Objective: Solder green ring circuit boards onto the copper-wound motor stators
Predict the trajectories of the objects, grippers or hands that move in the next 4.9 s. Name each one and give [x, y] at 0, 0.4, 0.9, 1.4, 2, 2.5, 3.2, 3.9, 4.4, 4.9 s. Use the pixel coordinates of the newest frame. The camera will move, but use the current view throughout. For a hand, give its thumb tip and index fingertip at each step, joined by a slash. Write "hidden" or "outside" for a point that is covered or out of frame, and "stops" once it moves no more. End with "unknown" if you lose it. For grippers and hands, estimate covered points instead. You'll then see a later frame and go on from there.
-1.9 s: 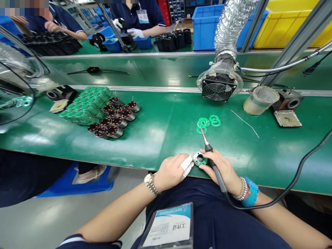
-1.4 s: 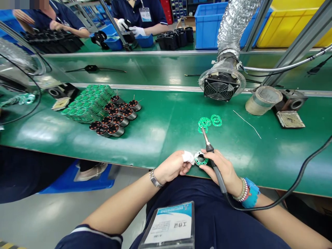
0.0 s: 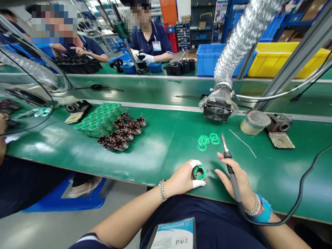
soldering iron: [231, 174] [244, 155] [241, 155] [277, 160] [232, 151] [230, 169] [225, 172] [224, 184] [253, 183] [247, 179]
stator with green ring board: [199, 173] [183, 99] [188, 93] [162, 104] stops
copper-wound motor stator: [121, 145] [121, 145] [121, 145] [121, 145] [121, 145] [129, 147] [192, 164] [201, 180] [200, 167] [203, 165]
left hand: [205, 184]/[203, 169] [188, 107]/[182, 102] [194, 107]/[188, 100] [224, 150]/[230, 139] [156, 151]/[154, 138] [136, 148]/[133, 148] [195, 174]/[193, 158] [203, 188]/[208, 174] [201, 174]/[207, 161] [204, 173]/[210, 160]
right hand: [219, 171]/[221, 161] [233, 154]/[236, 145] [230, 152]/[232, 144] [260, 159]/[257, 147] [228, 148]/[222, 142] [224, 167]/[221, 159] [217, 172]/[216, 161] [216, 179]/[211, 176] [237, 177]/[233, 168] [235, 175]/[229, 172]

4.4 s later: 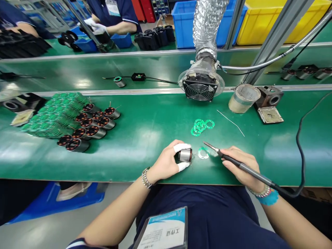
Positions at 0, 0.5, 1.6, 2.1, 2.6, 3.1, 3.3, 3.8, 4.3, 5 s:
soldering iron: [240, 165] [234, 161] [234, 162] [236, 160] [226, 164] [221, 155] [219, 155] [205, 161] [202, 161] [217, 163]
green ring circuit board: [203, 154] [203, 154] [203, 154] [203, 154] [210, 156] [204, 157] [202, 157] [192, 155] [190, 158] [190, 158]
left hand: [187, 162]/[191, 148] [190, 161]/[196, 146] [191, 161]/[195, 146] [192, 160]/[196, 146] [194, 165]/[193, 146] [194, 169]/[194, 149] [195, 169]/[193, 152] [194, 166]/[191, 150] [191, 165]/[188, 154] [191, 168]/[195, 150]
right hand: [224, 161]/[219, 153] [221, 159]/[216, 156] [220, 160]/[215, 156] [223, 159]/[219, 153] [218, 160]/[211, 155] [205, 165]/[207, 147] [206, 164]/[207, 147] [190, 164]/[190, 148] [185, 168]/[185, 151] [205, 159]/[201, 152]

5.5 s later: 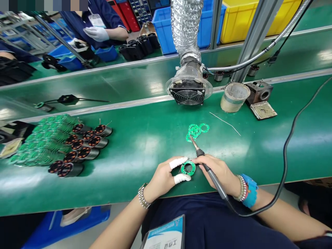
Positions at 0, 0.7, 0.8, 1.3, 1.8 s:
soldering iron: [210, 173] [206, 171] [208, 170] [250, 119] [250, 124]
left hand: [190, 178]/[190, 159] [191, 177]/[189, 160] [193, 177]/[189, 160] [165, 143]/[165, 136] [172, 95]/[168, 86]
right hand: [203, 167]/[194, 163] [199, 167]/[189, 163] [199, 167]/[190, 161] [239, 112]/[238, 107] [236, 118]/[236, 114]

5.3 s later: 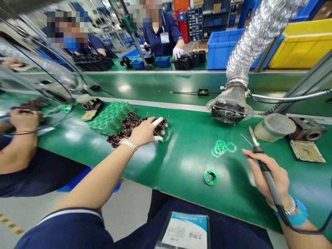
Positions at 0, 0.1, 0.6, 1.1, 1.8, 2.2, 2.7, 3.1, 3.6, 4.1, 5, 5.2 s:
soldering iron: [267, 174] [255, 183] [228, 189] [224, 190] [236, 203] [248, 213] [246, 213] [243, 206] [226, 194] [225, 200] [243, 213] [249, 222]
copper-wound motor stator: [211, 178] [211, 178] [211, 182] [207, 187] stops
green ring circuit board: [211, 177] [211, 177] [210, 181] [208, 187] [208, 185] [209, 185] [209, 185] [208, 184] [209, 185] stops
left hand: [163, 139]/[162, 122] [167, 146]/[167, 132] [200, 180]/[204, 182] [211, 183]/[207, 181] [205, 183]/[203, 182] [205, 183]/[203, 183] [205, 182]/[203, 182] [204, 182]/[203, 182] [199, 191]/[203, 190] [205, 188]/[205, 188] stops
right hand: [248, 164]/[249, 158] [237, 173]/[235, 166] [213, 186]/[209, 174] [213, 181]/[208, 176] [223, 191]/[217, 188] [231, 203]/[224, 196] [228, 202]/[222, 196] [226, 196]/[221, 187] [212, 192]/[209, 177] [212, 191]/[208, 182] [229, 203]/[222, 193] [232, 210]/[221, 203]

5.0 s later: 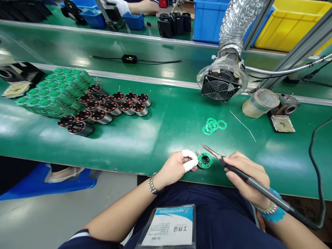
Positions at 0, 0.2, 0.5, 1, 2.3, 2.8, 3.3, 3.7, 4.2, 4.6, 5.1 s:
soldering iron: [244, 177] [249, 184] [248, 186] [233, 169] [233, 174] [255, 195] [254, 198] [238, 180] [222, 172] stops
left hand: [200, 163]/[198, 163] [199, 163]/[198, 163] [199, 162]/[198, 163] [199, 162]/[197, 163] [202, 170]/[199, 170] [200, 169]/[198, 170] [200, 169]/[198, 170] [200, 169]/[198, 170] [200, 166]/[197, 164] [196, 171]/[197, 164] [198, 165]/[196, 172]
right hand: [228, 172]/[222, 163] [230, 178]/[221, 172] [227, 179]/[218, 175] [217, 168]/[211, 159] [216, 167]/[213, 163] [234, 186]/[225, 179] [231, 188]/[220, 183] [220, 175]/[217, 164] [207, 170]/[206, 160] [208, 171]/[207, 161] [208, 170]/[207, 162]

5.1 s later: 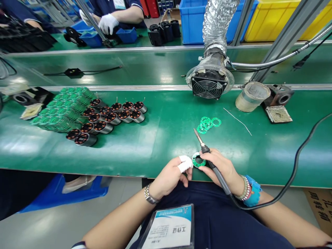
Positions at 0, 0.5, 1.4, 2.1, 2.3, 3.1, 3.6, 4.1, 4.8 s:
left hand: [193, 163]/[192, 170] [192, 163]/[191, 171] [194, 156]/[194, 156] [188, 166]/[191, 161] [188, 164]/[189, 167] [192, 162]/[191, 164] [197, 159]/[191, 159] [193, 160]/[189, 166] [187, 164]/[187, 167]

